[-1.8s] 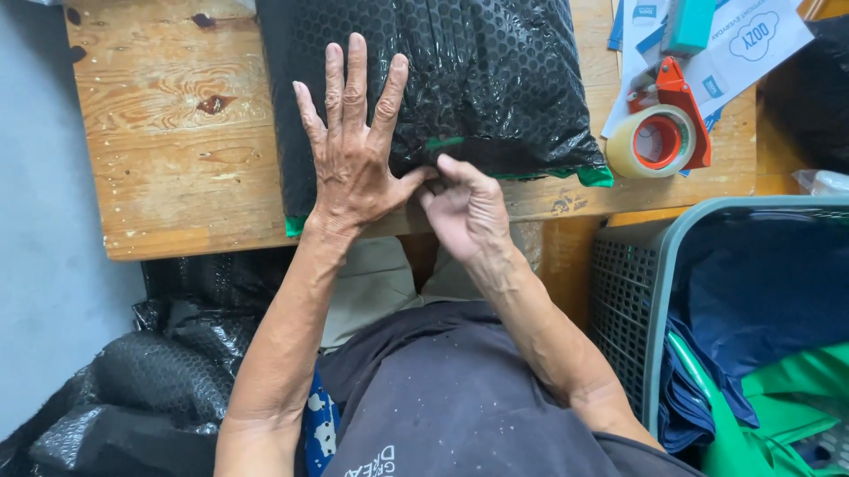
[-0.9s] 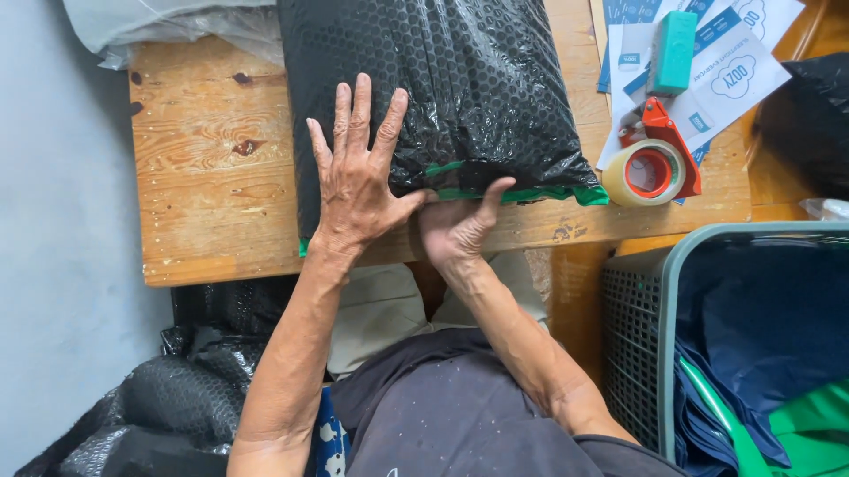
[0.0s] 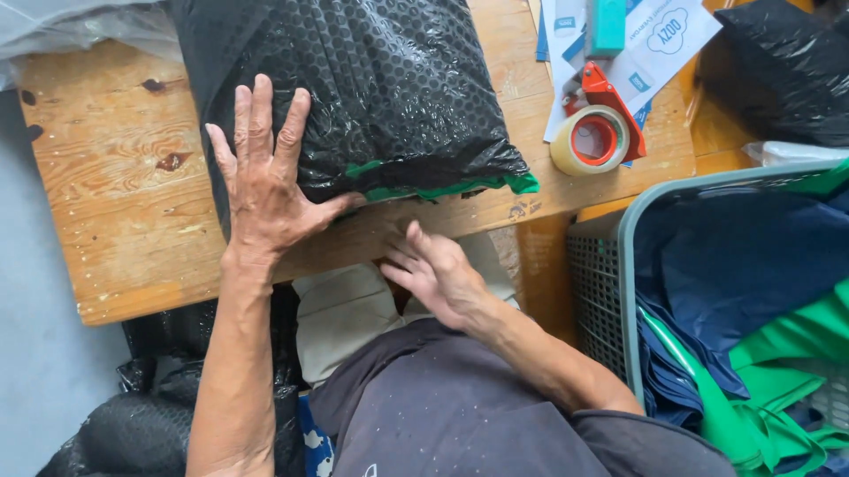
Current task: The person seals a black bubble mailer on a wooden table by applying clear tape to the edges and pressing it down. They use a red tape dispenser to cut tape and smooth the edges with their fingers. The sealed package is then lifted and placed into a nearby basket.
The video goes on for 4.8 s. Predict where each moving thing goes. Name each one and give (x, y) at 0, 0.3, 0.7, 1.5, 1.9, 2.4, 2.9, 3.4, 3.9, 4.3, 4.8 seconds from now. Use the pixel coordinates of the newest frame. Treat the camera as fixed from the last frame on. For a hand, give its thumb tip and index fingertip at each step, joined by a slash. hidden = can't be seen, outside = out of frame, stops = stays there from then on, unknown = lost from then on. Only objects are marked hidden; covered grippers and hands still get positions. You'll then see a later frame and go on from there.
black bubble mailer with green edge: (352, 86) (353, 101) (340, 104) (354, 174) stops
red tape dispenser with tape roll: (600, 126) (600, 126) (595, 126) (603, 253) (544, 273) (465, 305) (449, 318) (453, 322) (458, 320) (455, 315) (441, 288)
strip of clear tape: hidden hidden hidden hidden hidden hidden hidden (398, 294) (397, 289) (409, 293) (441, 291)
left hand: (368, 198)/(304, 95) (425, 213)/(336, 92) (394, 163)/(473, 148) (539, 217)/(542, 213) (439, 231)/(497, 248) (434, 277)/(435, 277) (403, 277)/(408, 279) (377, 272)/(382, 274) (359, 267)/(367, 269) (389, 286)/(395, 288) (451, 314)/(455, 312)
right hand: (416, 229)/(389, 228) (624, 142)/(649, 128) (614, 135)/(621, 118) (611, 266)/(641, 247) (547, 281)/(571, 269) (486, 310)/(476, 278) (473, 339)/(441, 309) (474, 347)/(442, 315) (480, 344)/(449, 310) (477, 344)/(444, 303) (454, 333)/(456, 315)

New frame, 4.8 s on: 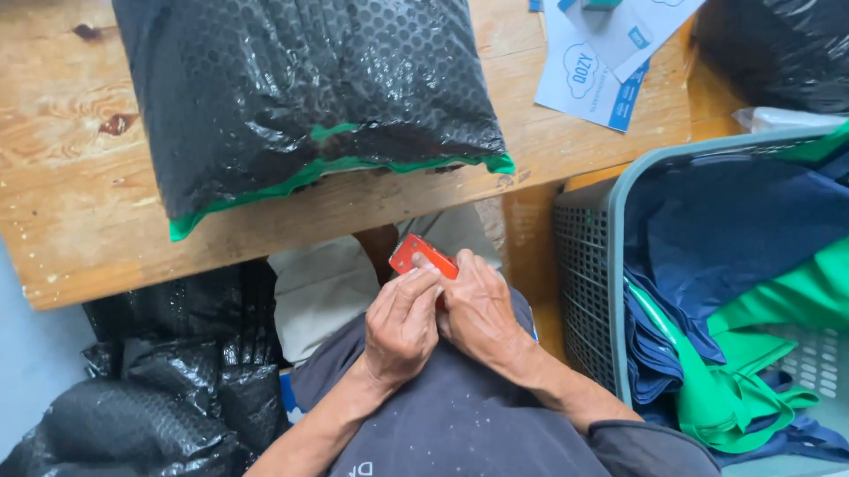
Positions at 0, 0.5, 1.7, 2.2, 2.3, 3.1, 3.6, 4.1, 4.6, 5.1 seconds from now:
black bubble mailer with green edge: (308, 86) (308, 86) (308, 86) (308, 86) (308, 86) (345, 64) (344, 48) (353, 56) (356, 62) (367, 62)
red tape dispenser with tape roll: (424, 261) (496, 268) (596, 108) stops
strip of clear tape: (424, 265) hidden (406, 216) (434, 233) (444, 246) (454, 215) (495, 219) (481, 208) (487, 198) (479, 214)
left hand: (435, 289)/(440, 286) (498, 315)/(505, 306) (337, 238)/(405, 204) (334, 233)/(417, 217) (359, 230)/(427, 236) (452, 129)/(453, 131) (472, 141)/(477, 144) (467, 157)/(470, 157) (455, 168)/(467, 154) (463, 138)/(475, 132)
right hand: (439, 308)/(441, 288) (496, 307)/(499, 255) (418, 250)/(450, 219) (460, 240)/(450, 236) (478, 251)/(469, 252) (479, 211)/(470, 211) (505, 221)/(495, 213) (492, 201)/(486, 192) (491, 204)/(486, 199) (489, 214)/(495, 186)

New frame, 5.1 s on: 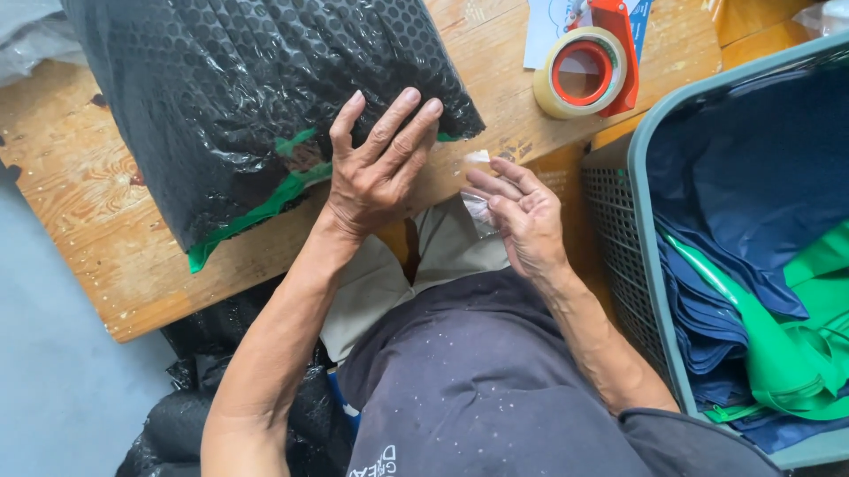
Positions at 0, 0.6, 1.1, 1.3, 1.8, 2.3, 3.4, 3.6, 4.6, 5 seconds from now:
black bubble mailer with green edge: (268, 93) (269, 90) (274, 97) (275, 106) (279, 112) (274, 110) (279, 120) (278, 117) (281, 113) (282, 111)
strip of clear tape: (478, 199) (448, 180) (447, 182) (446, 184) (446, 182) (430, 170) (425, 153) (426, 154) (434, 144) (421, 145)
left hand: (430, 130)/(441, 121) (431, 133)/(443, 120) (441, 157)/(443, 135) (435, 155)/(446, 133) (433, 140)/(441, 139) (426, 155)/(421, 142) (418, 151)/(396, 122) (422, 160)/(395, 121) (422, 141)/(386, 120) (407, 147)/(387, 137)
right hand: (487, 198)/(490, 166) (451, 161)/(448, 153) (462, 165)/(480, 130) (464, 171)/(479, 146) (453, 194)/(456, 170) (440, 161)/(432, 157) (433, 152)/(433, 147) (433, 146)/(435, 140) (437, 120)/(465, 86) (414, 116)/(454, 84)

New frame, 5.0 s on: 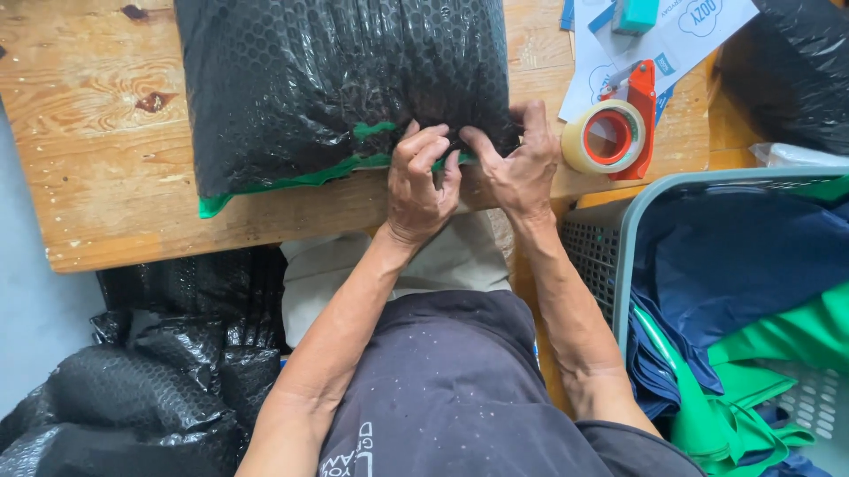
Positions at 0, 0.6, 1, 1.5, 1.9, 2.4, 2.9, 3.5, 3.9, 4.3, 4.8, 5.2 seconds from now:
left hand: (457, 154)/(446, 139) (455, 182)/(429, 175) (480, 143)/(430, 152) (480, 127)/(439, 134) (472, 139)/(450, 153) (479, 127)/(431, 149) (471, 127)/(433, 144) (466, 136)/(436, 145) (470, 131)/(439, 138) (481, 138)/(441, 134) (467, 137)/(437, 130) (475, 139)/(441, 129)
right hand: (465, 129)/(509, 112) (458, 146)/(500, 116) (480, 143)/(496, 129) (484, 123)/(489, 139) (456, 148)/(466, 154) (464, 134)/(471, 120) (460, 131)/(482, 111) (462, 143)/(485, 106) (471, 158)/(492, 109) (482, 133)/(489, 110) (470, 144)/(492, 108) (486, 127)/(499, 113)

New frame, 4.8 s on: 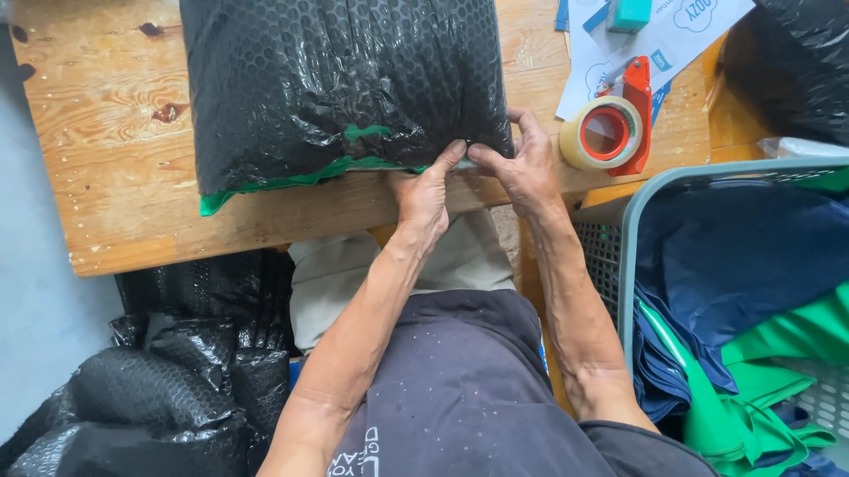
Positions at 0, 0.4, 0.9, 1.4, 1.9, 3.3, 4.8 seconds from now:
black bubble mailer with green edge: (345, 83) (346, 85) (346, 91) (355, 89) (427, 63) (422, 81) (404, 61)
left hand: (466, 139)/(438, 132) (473, 139)/(441, 132) (477, 126)/(436, 125) (433, 143)/(411, 144) (318, 163)/(302, 143) (304, 188)/(295, 178) (313, 179)/(303, 179)
right hand: (469, 145)/(491, 110) (485, 128)/(498, 116) (497, 127)/(488, 130) (473, 145)/(484, 137) (555, 72)/(583, 43) (332, 181)/(317, 167) (597, 140)/(638, 129)

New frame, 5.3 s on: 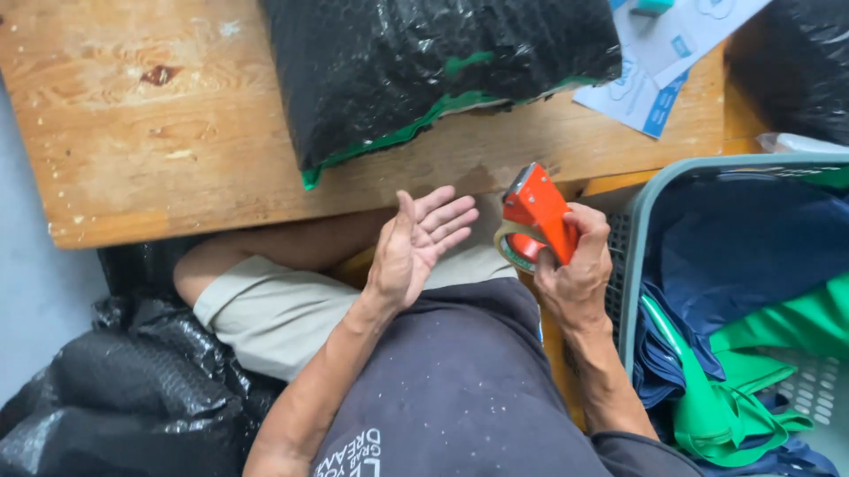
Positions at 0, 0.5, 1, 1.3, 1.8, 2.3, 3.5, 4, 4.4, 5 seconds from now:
red tape dispenser with tape roll: (537, 223) (436, 252) (428, 263) (433, 273) (422, 267) (413, 248) (598, 215) (645, 91) (629, 99) (629, 99)
strip of clear tape: hidden hidden (369, 234) (349, 236) (356, 240) hidden (514, 209) (414, 215) (399, 215) (375, 250)
left hand: (397, 194)/(452, 189) (405, 220)/(400, 210) (341, 210)/(330, 196) (305, 207)/(291, 191) (320, 218)/(301, 188) (467, 263)/(473, 231) (480, 190)/(454, 119) (334, 182)/(354, 145) (290, 203)/(334, 176) (287, 225)/(335, 209)
right hand: (555, 245)/(570, 216) (461, 255)/(457, 226) (449, 273)/(428, 254) (457, 284)/(429, 265) (449, 282)/(418, 257) (436, 254)/(430, 249) (616, 236)/(624, 168) (646, 100)/(650, 65) (394, 260)/(430, 225) (407, 258)/(396, 256)

